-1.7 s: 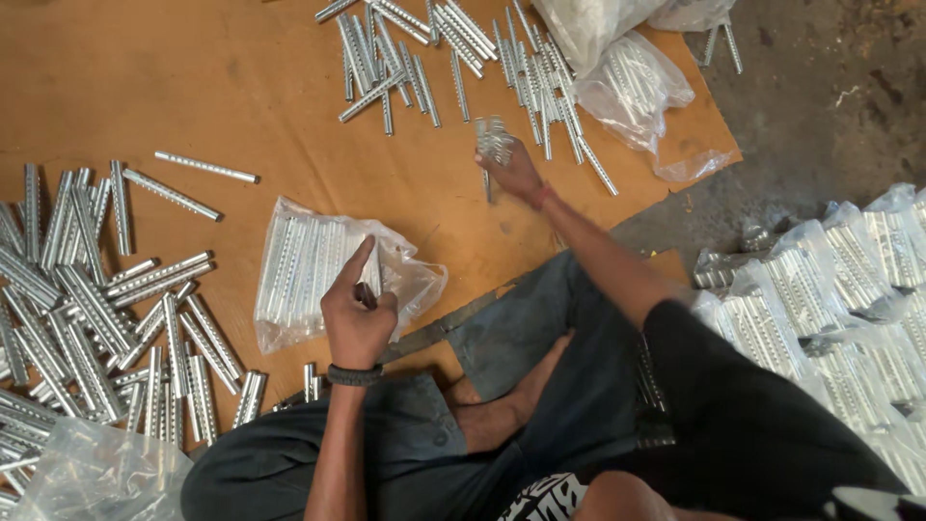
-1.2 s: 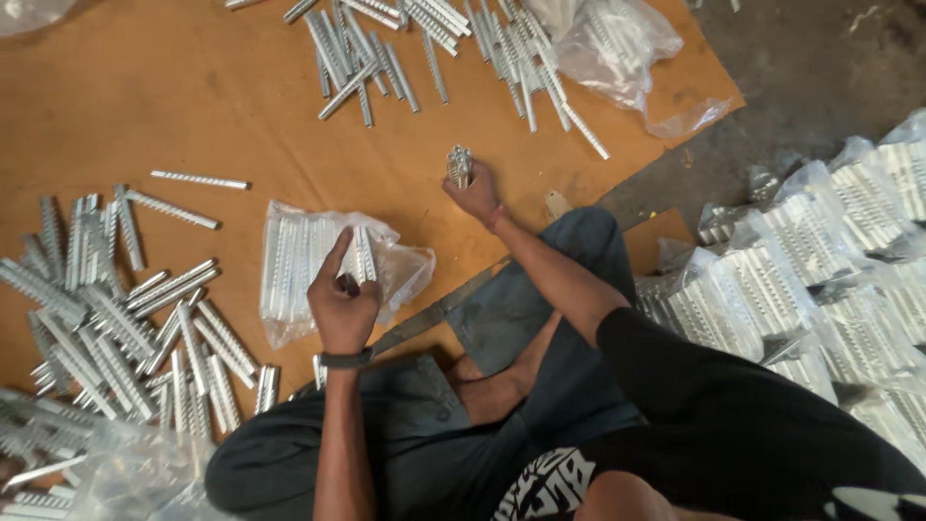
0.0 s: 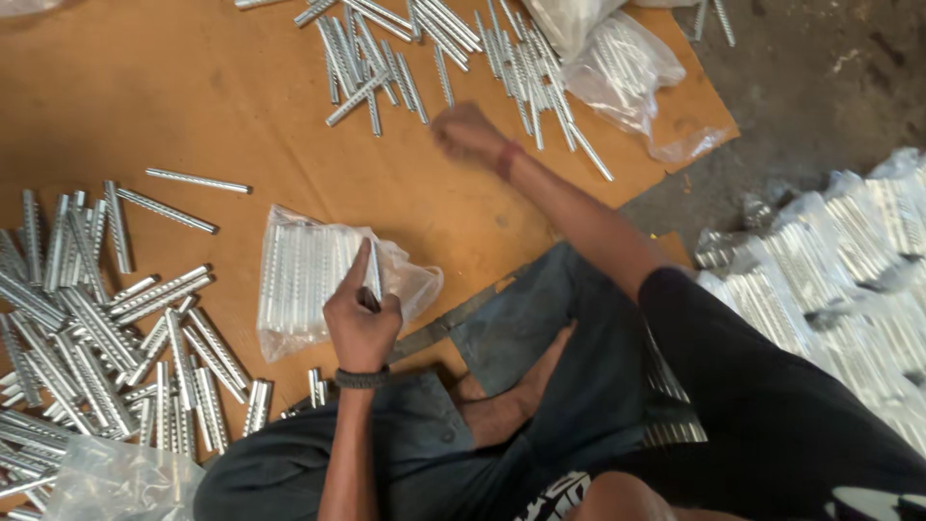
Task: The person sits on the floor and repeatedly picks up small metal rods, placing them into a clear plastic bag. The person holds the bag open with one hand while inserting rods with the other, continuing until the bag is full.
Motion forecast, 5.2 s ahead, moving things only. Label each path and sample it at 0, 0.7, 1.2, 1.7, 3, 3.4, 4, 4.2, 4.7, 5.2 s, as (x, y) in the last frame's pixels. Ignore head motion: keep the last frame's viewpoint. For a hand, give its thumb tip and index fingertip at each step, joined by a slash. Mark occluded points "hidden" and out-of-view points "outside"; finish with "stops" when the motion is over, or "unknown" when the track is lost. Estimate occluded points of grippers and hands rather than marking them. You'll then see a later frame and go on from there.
clear plastic bag of rods: (336, 281) (335, 259) (345, 282) (345, 285) (327, 271) (327, 271) (336, 256) (338, 253) (346, 276) (341, 288)
bunch of metal rods: (353, 64) (408, 82) (505, 144) (506, 186) hidden hidden hidden hidden hidden hidden
bunch of metal rods: (446, 26) (446, 26) (446, 26) (446, 26) (446, 26) (446, 26) (440, 28) (448, 35) (480, 194) (461, 215)
left hand: (385, 299)/(365, 241) (389, 306)/(377, 243) (387, 304)/(374, 246) (383, 300)/(369, 243) (390, 306)/(374, 247) (390, 309)/(373, 245) (394, 316)/(374, 254) (394, 317)/(378, 253) (389, 306)/(369, 247) (385, 300)/(367, 244)
right hand: (430, 132)/(434, 138) (399, 94)/(403, 81) (471, 156)/(492, 126) (472, 195)/(476, 186) (372, 305)/(368, 298) (377, 300)/(373, 288) (426, 36)/(441, 2) (449, 46)/(455, 40) (452, 192)/(463, 186) (454, 243)/(462, 235)

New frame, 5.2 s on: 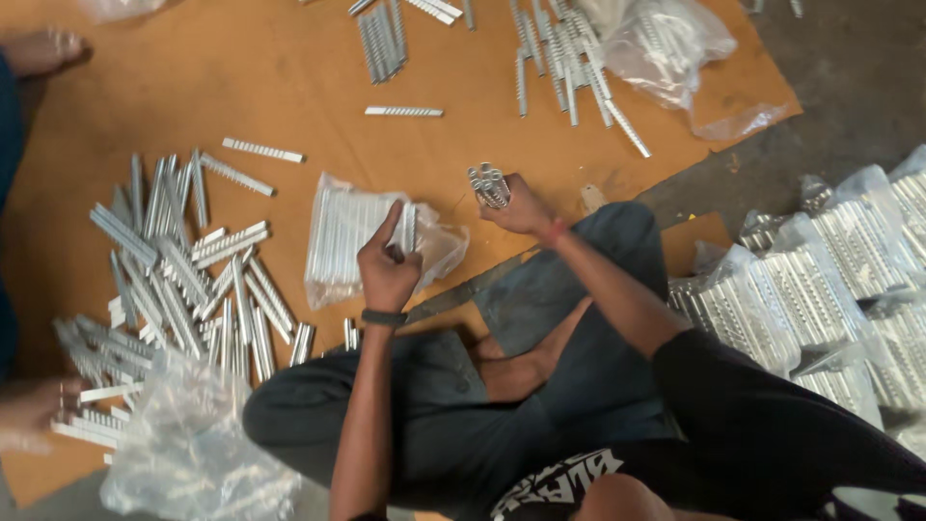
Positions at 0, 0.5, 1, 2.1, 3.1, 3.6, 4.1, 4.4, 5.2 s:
clear plastic bag of rods: (373, 240) (344, 244) (363, 241) (380, 227) (384, 238) (380, 240) (364, 239) (354, 240) (364, 243)
bunch of metal rods: (567, 58) (567, 58) (567, 58) (569, 58) (515, 144) (559, 116) (473, 240) hidden hidden
left hand: (412, 254)/(398, 202) (416, 261)/(405, 206) (421, 260)/(407, 207) (436, 263)/(427, 205) (432, 262)/(426, 207) (435, 255)/(430, 203) (430, 256)/(417, 204) (430, 260)/(421, 205) (424, 259)/(414, 205)
right hand: (482, 211)/(490, 204) (390, 246)/(377, 241) (405, 253)/(395, 247) (561, 74)/(573, 62) (491, 153)/(498, 149) (531, 125)/(550, 122) (449, 261)/(450, 257) (397, 227)/(382, 230) (405, 256)/(411, 251)

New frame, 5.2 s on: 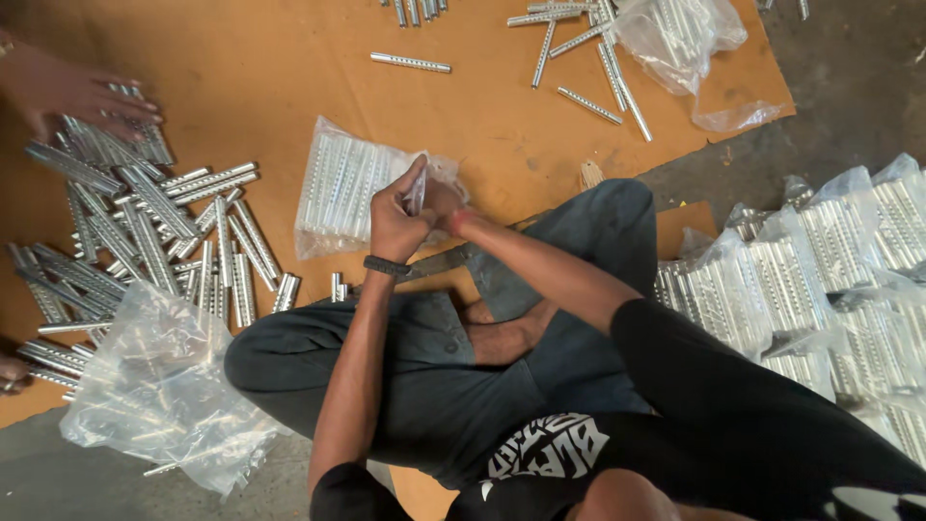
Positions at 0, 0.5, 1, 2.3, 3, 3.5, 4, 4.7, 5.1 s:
clear plastic bag of rods: (365, 191) (379, 192) (420, 201) (432, 204) stops
bunch of metal rods: hidden hidden hidden (584, 9) (615, 56) (566, 89) (524, 100) (527, 142) (516, 149)
left hand: (425, 214)/(421, 156) (373, 202)/(362, 144) (377, 220)/(367, 148) (271, 225)/(262, 218) (320, 186)/(307, 173) stops
right hand: (402, 212)/(408, 209) (434, 166)/(430, 169) (471, 151)/(455, 147) outside (583, 70)/(590, 71) (543, 79)/(564, 72) (506, 112)/(526, 114) (530, 161)/(538, 153) (476, 208)/(486, 202)

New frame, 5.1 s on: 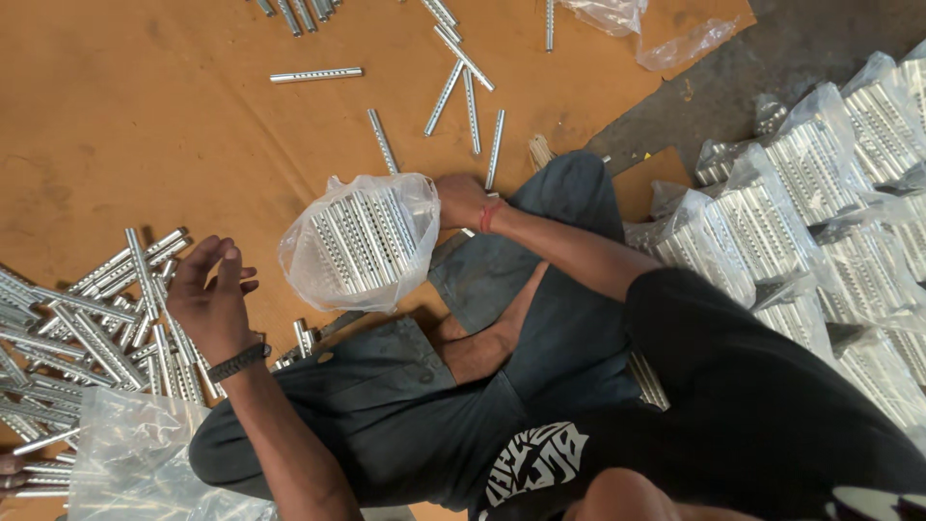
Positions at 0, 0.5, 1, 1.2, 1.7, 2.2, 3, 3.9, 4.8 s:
clear plastic bag of rods: (362, 242) (362, 242) (362, 242) (362, 242) (365, 239) (375, 227) (369, 243) stops
bunch of metal rods: (451, 144) (439, 157) (443, 165) (461, 169) (375, 246) hidden hidden hidden hidden
bunch of metal rods: (469, 116) (469, 116) (469, 116) (469, 116) (469, 116) (469, 116) (463, 102) (395, 126) (462, 93)
left hand: (233, 252)/(218, 242) (235, 253)/(221, 242) (249, 247)/(236, 237) (262, 244)/(247, 231) (310, 271)/(273, 254) (337, 282)/(308, 264) (175, 257)/(201, 262) (203, 243)/(223, 247) (227, 237)/(238, 250)
right hand: (426, 215)/(436, 205) (418, 173)/(423, 167) (427, 176)/(433, 175) (439, 183)/(442, 177) (353, 271)/(368, 269) (343, 280)/(340, 269) (466, 107)/(478, 115) (397, 138)/(409, 130) (438, 98)/(443, 92)

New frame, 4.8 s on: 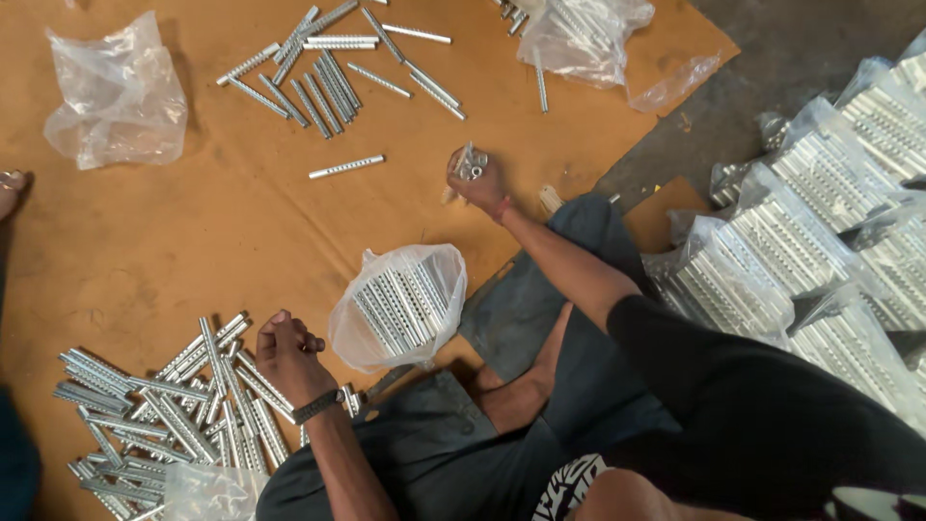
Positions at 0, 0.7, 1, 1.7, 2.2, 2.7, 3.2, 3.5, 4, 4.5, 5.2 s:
bunch of metal rods: (469, 164) (458, 179) (457, 181) (430, 315) hidden hidden hidden hidden hidden hidden hidden
bunch of metal rods: hidden hidden hidden hidden hidden hidden (363, 51) (398, 93) (458, 166) (450, 189) hidden
left hand: (280, 315)/(289, 325) (288, 315)/(293, 319) (294, 310)/(298, 314) (351, 320)/(321, 322) (365, 335)/(336, 315) (276, 325)/(267, 325) (281, 317)/(287, 316) (286, 323)/(289, 321) (283, 320)/(287, 318) (285, 309)/(291, 314) (356, 338)/(334, 323)
right hand: (448, 171)/(452, 165) (434, 193)/(447, 187) (442, 193)/(449, 189) (417, 347)/(412, 333) (403, 318)/(391, 321) (402, 114)/(405, 107) (363, 76)/(375, 77) (321, 116)/(337, 88) (430, 176)/(436, 171) (428, 201)/(437, 201) (396, 311)/(385, 312)

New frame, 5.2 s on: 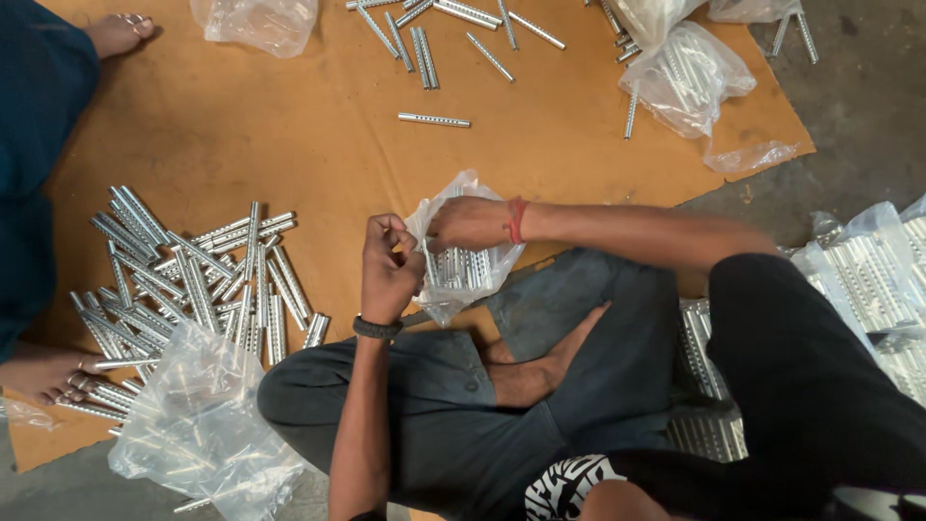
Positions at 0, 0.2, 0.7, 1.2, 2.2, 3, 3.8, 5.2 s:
bunch of metal rods: hidden hidden hidden hidden (553, 112) (512, 224) hidden hidden
left hand: (417, 252)/(405, 230) (421, 254)/(408, 232) (329, 224)/(328, 225) (343, 257)/(351, 259) (330, 232)/(331, 228) (431, 243)/(411, 232) (368, 233)/(365, 227) (355, 250)/(367, 252)
right hand: (450, 250)/(440, 247) (448, 256)/(441, 252) (477, 36)/(473, 39) (443, 29)/(449, 29) (513, 129)/(524, 129) (506, 245)/(495, 229) (504, 96)/(498, 91) unknown

